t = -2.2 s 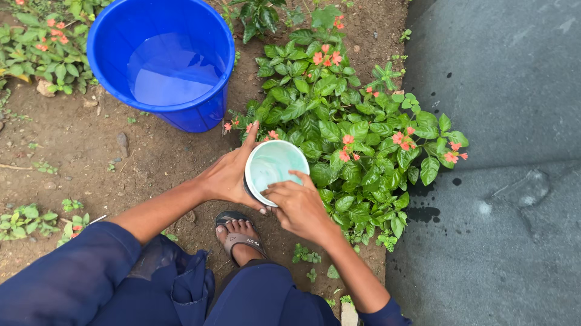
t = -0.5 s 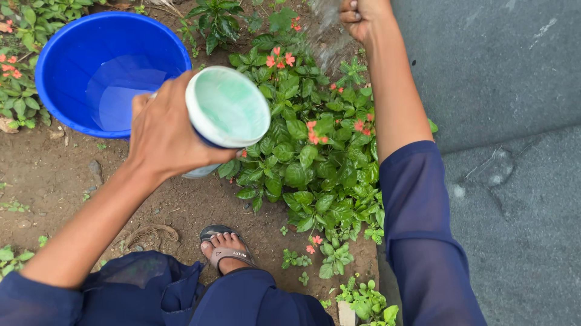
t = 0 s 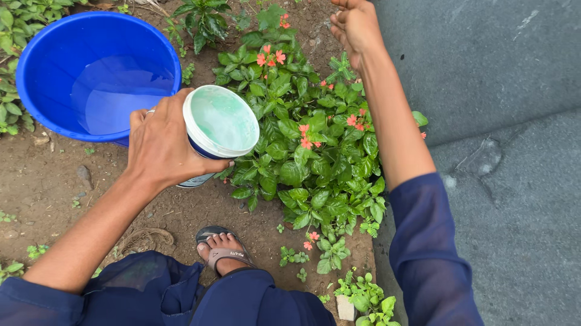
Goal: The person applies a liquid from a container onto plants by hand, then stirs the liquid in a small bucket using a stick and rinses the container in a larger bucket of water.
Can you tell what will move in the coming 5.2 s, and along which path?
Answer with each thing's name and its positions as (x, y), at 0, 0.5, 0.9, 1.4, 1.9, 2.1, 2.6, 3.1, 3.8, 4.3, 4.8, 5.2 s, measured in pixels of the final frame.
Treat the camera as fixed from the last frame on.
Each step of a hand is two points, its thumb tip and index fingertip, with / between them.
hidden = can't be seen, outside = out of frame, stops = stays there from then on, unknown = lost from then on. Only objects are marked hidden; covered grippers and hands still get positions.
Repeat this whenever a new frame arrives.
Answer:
small white and blue plastic tub: (212, 131) (254, 87) (276, 84) (277, 96) (228, 132) (228, 140) (253, 134) (337, 104) (370, 105) (254, 125) (254, 149) (259, 159)
left hand: (224, 165)/(190, 91) (273, 130)/(253, 36) (294, 121)/(314, 38) (290, 133)/(261, 44) (236, 168)/(210, 91) (235, 175)/(208, 101) (259, 171)/(241, 91) (347, 150)/(375, 59) (366, 142)/(371, 59) (262, 160)/(237, 83) (257, 183)/(239, 108) (261, 193)/(246, 117)
right hand: (338, 17)/(331, 3) (327, 62)/(318, 62) (340, 70)/(337, 70) (449, 24)/(451, 21) (436, 43)/(426, 50) (426, 56)/(418, 65) (431, 75)/(424, 68) (397, 106)/(393, 106) (409, 107)/(416, 107) (486, 62)/(492, 71) (436, 115)/(427, 120) (434, 126)/(427, 117)

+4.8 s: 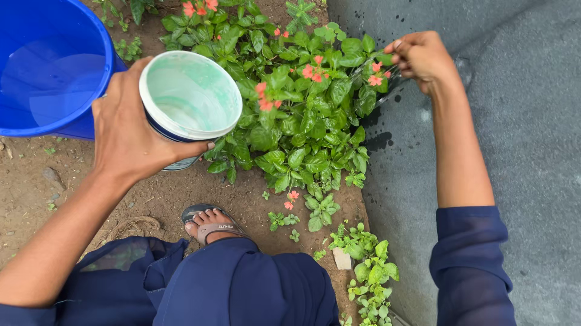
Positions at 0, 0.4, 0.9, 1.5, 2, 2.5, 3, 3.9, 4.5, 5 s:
small white and blue plastic tub: (187, 107) (195, 117) (228, 148) (251, 139) (234, 146) (237, 152) (243, 162) (260, 148) (253, 147) (252, 151)
left hand: (201, 145)/(153, 60) (208, 155)/(165, 70) (241, 188)/(235, 108) (259, 176)/(242, 99) (237, 183)/(223, 106) (238, 186)/(230, 111) (247, 199)/(246, 121) (264, 183)/(248, 108) (254, 183)/(241, 108) (251, 184)/(241, 113)
right hand: (398, 41)/(390, 48) (395, 53)/(388, 45) (309, 134)/(305, 138) (322, 119)/(325, 121) (394, 92)/(394, 97) (371, 150)/(364, 145) (346, 152)/(345, 150) (374, 124)/(374, 130) (332, 180)/(327, 184) (339, 193)/(331, 187)

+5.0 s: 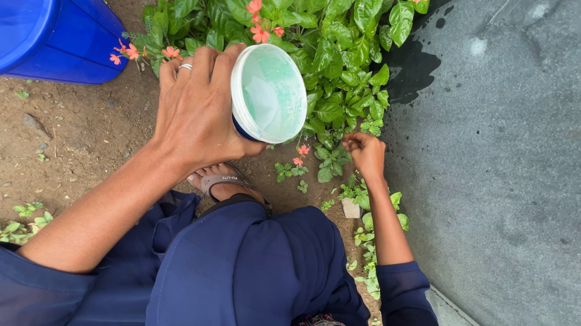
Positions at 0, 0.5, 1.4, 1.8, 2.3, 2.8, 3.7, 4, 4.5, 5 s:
small white and blue plastic tub: (255, 100) (256, 105) (233, 116) (226, 115) (151, 50) (92, 44) (57, 45) (53, 52) (16, 51) (8, 43)
left hand: (256, 142)/(238, 45) (256, 147)/(242, 48) (266, 162)/(273, 70) (258, 154)/(261, 65) (181, 106)/outside (131, 80)/outside (108, 79)/outside (121, 90)/outside (99, 90)/outside (95, 78)/outside
right hand: (355, 143)/(346, 136) (335, 151)/(325, 140) (319, 85)/(315, 87) (309, 82)/(305, 83) (348, 38)/(348, 45) (297, 69)/(294, 73) (188, 51)/(172, 47) (197, 1)/(179, 4) outside/(184, 1) (189, 15)/(174, 14)

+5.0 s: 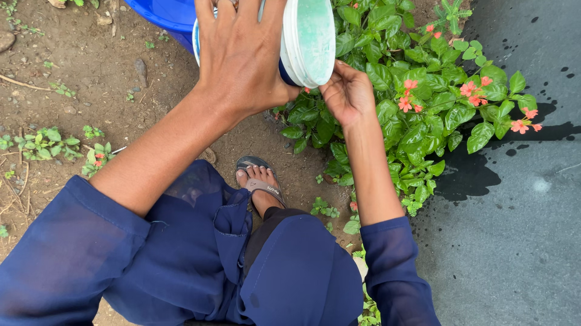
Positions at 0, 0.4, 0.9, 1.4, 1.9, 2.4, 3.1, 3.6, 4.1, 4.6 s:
small white and blue plastic tub: (271, 38) (276, 46) (290, 46) (275, 36) (275, 37) (280, 38) (260, 2) outside outside outside
left hand: (289, 80)/outside (292, 86)/outside (305, 79)/(342, 3) (290, 77)/outside (291, 76)/outside (297, 80)/outside unknown
right hand: (340, 61)/(328, 55) (352, 62)/(339, 53) (351, 52)/(340, 39) (336, 46)/(326, 39) (331, 60)/(323, 52) (337, 53)/(329, 39) (356, 13)/(355, 11) outside outside outside

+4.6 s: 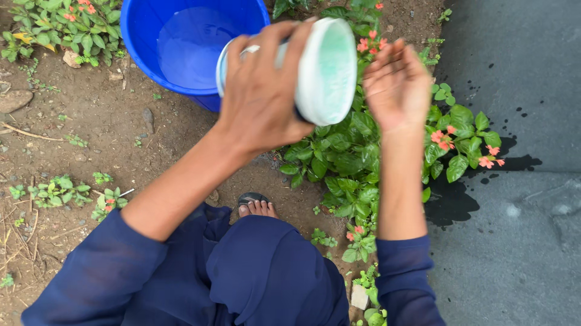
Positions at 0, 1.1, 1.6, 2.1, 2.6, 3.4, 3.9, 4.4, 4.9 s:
small white and blue plastic tub: (289, 72) (285, 74) (263, 99) (258, 100) (253, 105) (230, 81) (219, 83) (236, 96) (266, 118)
left hand: (310, 121)/(308, 23) (293, 116)/(268, 21) (268, 134)/(244, 54) (265, 138)/(243, 55) (271, 143)/(279, 71) (261, 122)/(235, 35) (250, 117)/(221, 34) (261, 134)/(252, 54) (283, 145)/(310, 96)
right hand: (408, 47)/(400, 45) outside/(440, 8) outside/(428, 7) outside (319, 95)/(312, 95) (363, 7)/outside outside (317, 86)/(308, 78) (321, 111)/(310, 104)

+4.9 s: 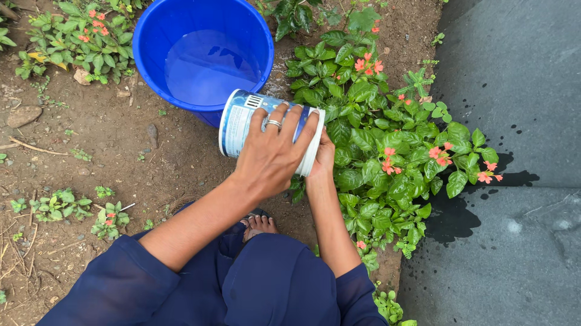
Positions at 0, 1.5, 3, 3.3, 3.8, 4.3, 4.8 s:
small white and blue plastic tub: (271, 132) (266, 127) (289, 136) (268, 120) (265, 124) (266, 125) (275, 145)
left hand: (286, 158)/(312, 112) (282, 165)/(272, 87) (307, 171)/(303, 97) (284, 156)/(265, 78) (281, 159)/(261, 84) (281, 160)/(266, 86) (294, 183)/(303, 110)
right hand: (322, 127)/(311, 121) outside (353, 129)/(350, 128) (466, 35)/(460, 36) (410, 51)/(403, 51) (421, 91)/(422, 85) (344, 131)/(335, 133)

